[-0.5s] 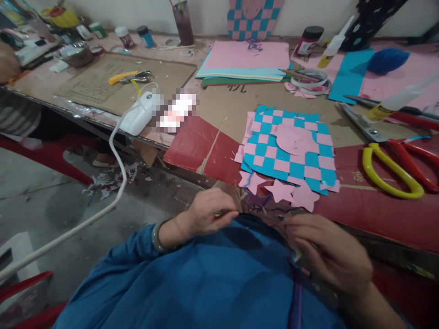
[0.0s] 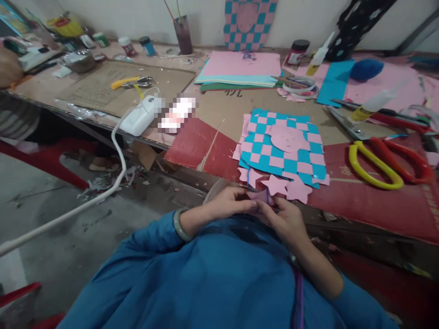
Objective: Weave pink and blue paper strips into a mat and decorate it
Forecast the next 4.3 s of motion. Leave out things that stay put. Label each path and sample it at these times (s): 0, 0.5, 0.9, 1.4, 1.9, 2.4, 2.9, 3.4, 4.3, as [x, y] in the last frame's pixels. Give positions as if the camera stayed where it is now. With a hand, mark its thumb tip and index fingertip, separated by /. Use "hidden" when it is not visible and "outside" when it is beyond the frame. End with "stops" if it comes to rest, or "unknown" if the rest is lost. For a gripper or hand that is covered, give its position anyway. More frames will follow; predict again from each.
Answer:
pink and blue woven paper mat: [283, 146] [283, 146] [283, 146] [283, 146] [283, 146] [283, 146] [283, 146] [283, 146] [279, 157]
pink paper stars on blue yarn: [261, 197] [262, 203] [263, 204] [270, 206] [267, 206] [258, 206] [268, 194] [277, 189] [277, 189]
left hand: [260, 205]/[259, 202] [258, 193]/[256, 198] [257, 192]/[257, 198] [252, 186]/[249, 197] [241, 182]/[237, 196] [237, 193]/[227, 201] [237, 195]/[236, 199] [270, 116]/[265, 122] [261, 115]/[257, 117]
right hand: [258, 202]/[264, 212] [263, 206]/[265, 217] [265, 207]/[276, 223] [278, 204]/[281, 218] [275, 209]/[276, 223] [270, 221]/[266, 208] [326, 221]/[315, 215] [380, 162]/[360, 163] [308, 131]/[310, 133]

